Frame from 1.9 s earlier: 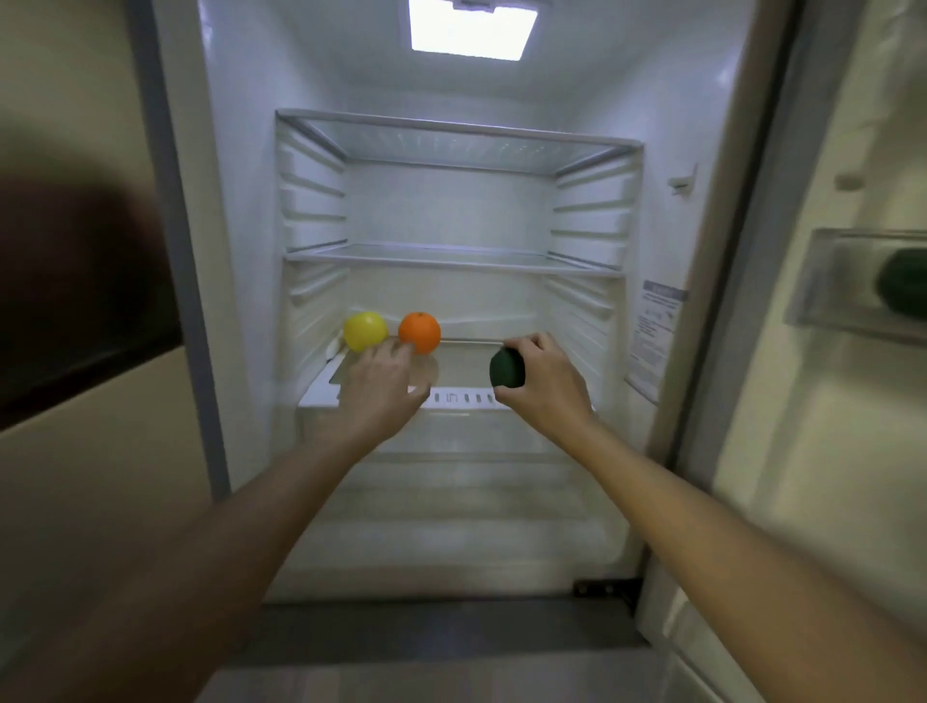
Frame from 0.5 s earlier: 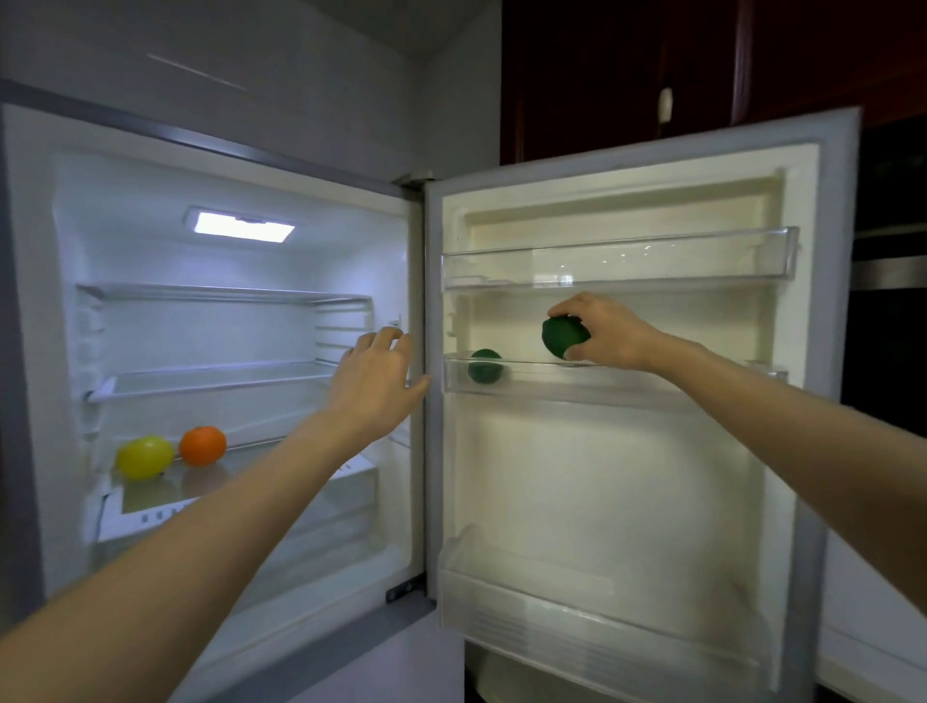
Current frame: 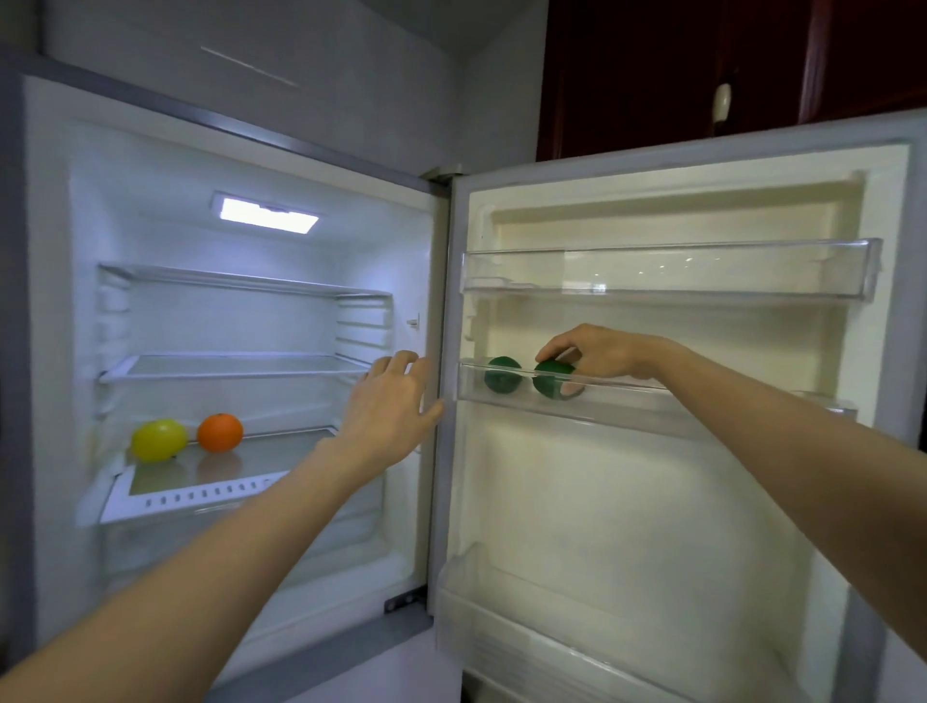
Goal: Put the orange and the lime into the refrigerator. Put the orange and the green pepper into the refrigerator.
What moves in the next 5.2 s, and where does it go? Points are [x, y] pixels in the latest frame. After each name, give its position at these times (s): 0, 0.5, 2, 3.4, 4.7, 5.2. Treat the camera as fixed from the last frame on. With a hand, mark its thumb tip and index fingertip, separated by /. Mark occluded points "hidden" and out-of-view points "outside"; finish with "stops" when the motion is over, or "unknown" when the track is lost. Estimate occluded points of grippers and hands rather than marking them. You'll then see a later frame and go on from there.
right hand: [565, 393]/[539, 365] [572, 341]/[569, 337] unknown

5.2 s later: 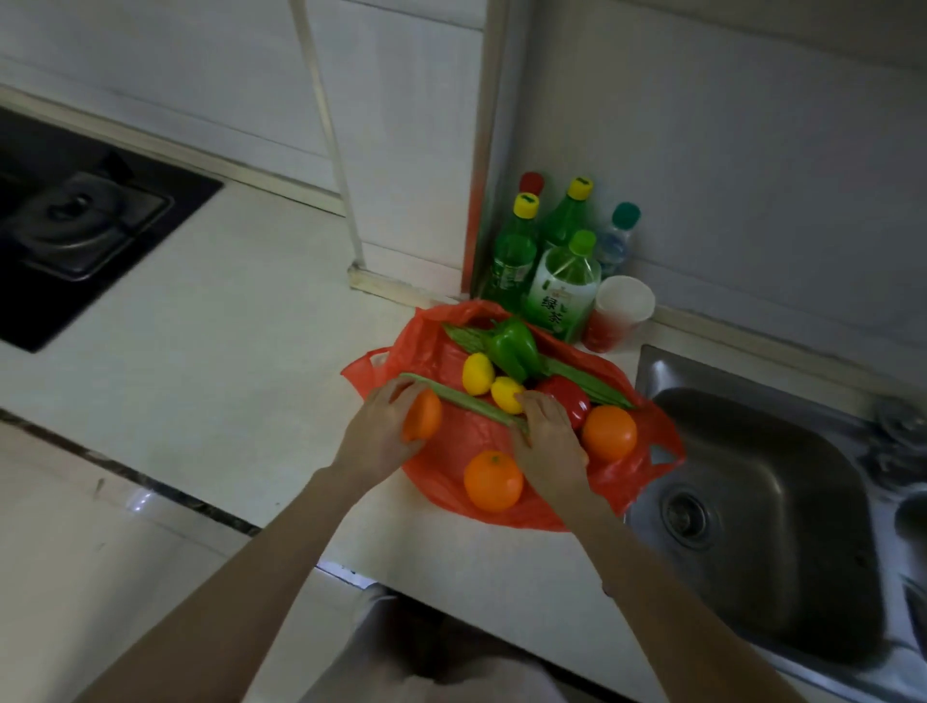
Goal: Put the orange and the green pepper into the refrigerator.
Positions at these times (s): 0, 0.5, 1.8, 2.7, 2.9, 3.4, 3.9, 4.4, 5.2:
orange: [419, 413] [400, 400] [317, 405] outside outside outside hidden hidden outside
green bell pepper: [514, 349] [506, 338] [473, 319] outside outside outside outside hidden hidden
left hand: [420, 443]/[421, 385] [403, 423]/[402, 363] [332, 430]/[309, 368] outside outside unknown
right hand: [514, 424]/[519, 398] [497, 378]/[521, 330] [478, 339]/[494, 297] outside outside outside unknown

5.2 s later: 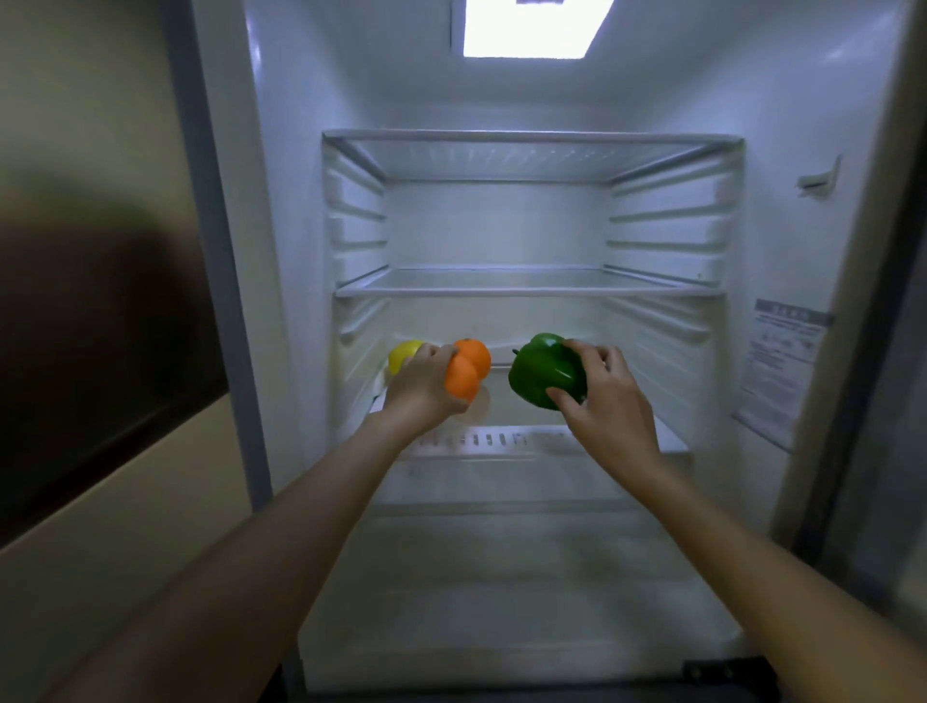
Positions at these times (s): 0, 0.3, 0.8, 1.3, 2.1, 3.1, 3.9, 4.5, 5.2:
green bell pepper: [547, 371] [537, 360] [542, 365] [532, 385] [461, 230] [432, 247] [424, 248] [424, 248] hidden
left hand: [468, 403]/[455, 349] [462, 399]/[452, 354] [470, 390]/[456, 357] [453, 407]/[438, 358] [428, 268]/[400, 212] [440, 252]/[417, 212] [415, 299]/[393, 254] [564, 528]/[543, 439] unknown
right hand: [553, 389]/[566, 338] [543, 373]/[554, 330] [546, 377]/[556, 337] [536, 402]/[545, 346] [462, 247]/[483, 213] [448, 259]/[457, 223] [527, 243]/[531, 226] outside/[922, 535] unknown

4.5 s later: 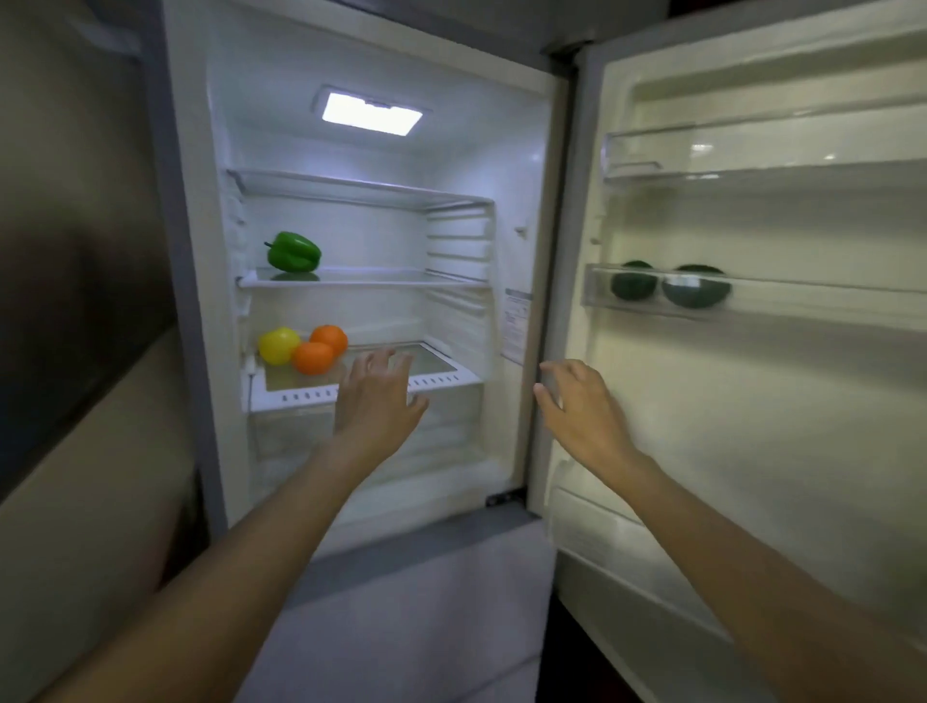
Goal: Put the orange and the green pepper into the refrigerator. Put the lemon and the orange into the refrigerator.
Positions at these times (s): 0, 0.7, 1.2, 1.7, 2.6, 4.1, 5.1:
left hand: [421, 391]/[407, 355] outside unknown
right hand: [541, 386]/[544, 368] outside unknown

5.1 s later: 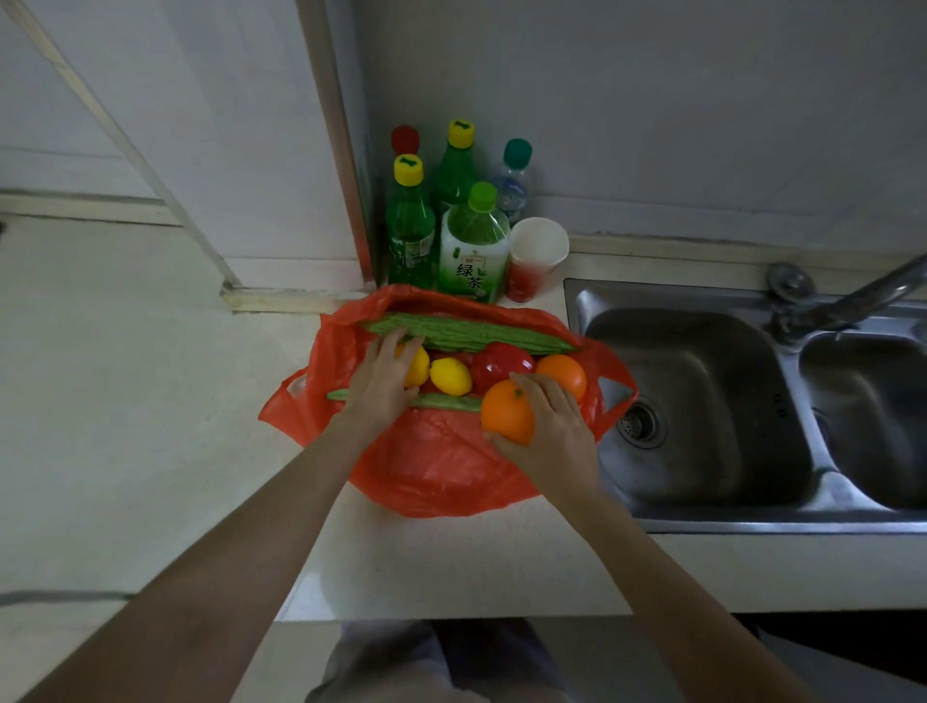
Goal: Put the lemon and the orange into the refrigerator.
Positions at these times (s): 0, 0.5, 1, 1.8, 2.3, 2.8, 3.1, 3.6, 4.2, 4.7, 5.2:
orange: [510, 410] [499, 401] [323, 432] outside hidden hidden hidden hidden hidden hidden hidden
yellow lemon: [414, 364] [404, 371] [188, 489] hidden hidden hidden hidden hidden hidden hidden hidden
left hand: [412, 393]/[418, 338] [407, 401]/[408, 349] [219, 506]/[167, 456] unknown
right hand: [485, 431]/[513, 371] [478, 425]/[500, 362] [310, 472]/[315, 393] outside unknown

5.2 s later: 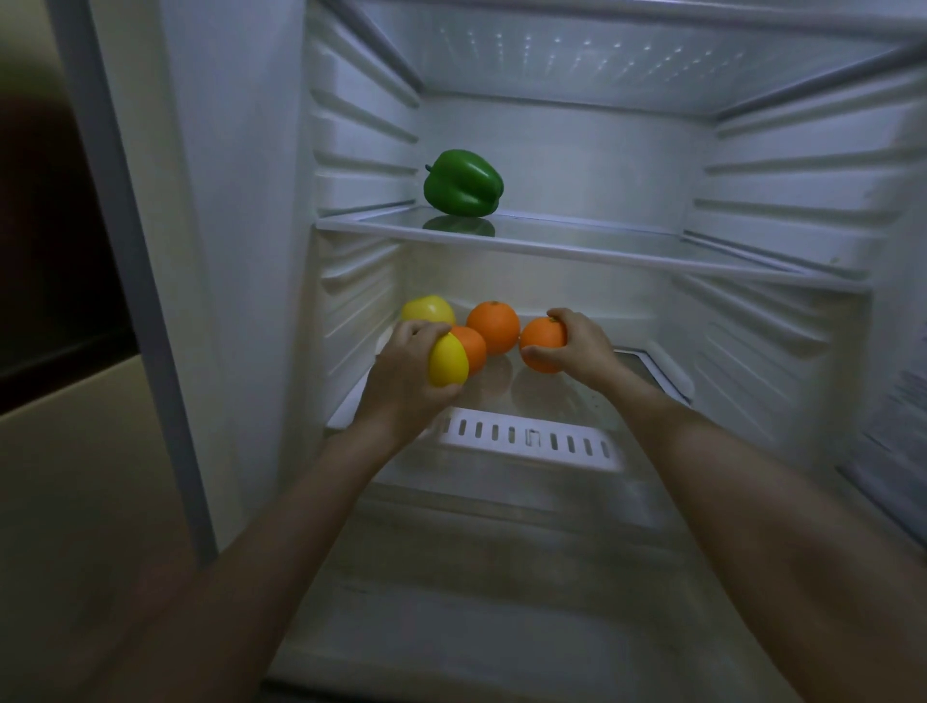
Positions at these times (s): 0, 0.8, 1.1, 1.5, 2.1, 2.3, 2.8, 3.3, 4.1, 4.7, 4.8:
yellow lemon: [446, 361] [458, 384] [483, 481] outside hidden hidden hidden hidden hidden hidden hidden
left hand: [458, 384]/[446, 325] [469, 409]/[465, 340] [502, 511]/[499, 420] outside unknown
right hand: [524, 349]/[551, 311] [584, 377]/[608, 353] [643, 473]/[656, 440] outside unknown

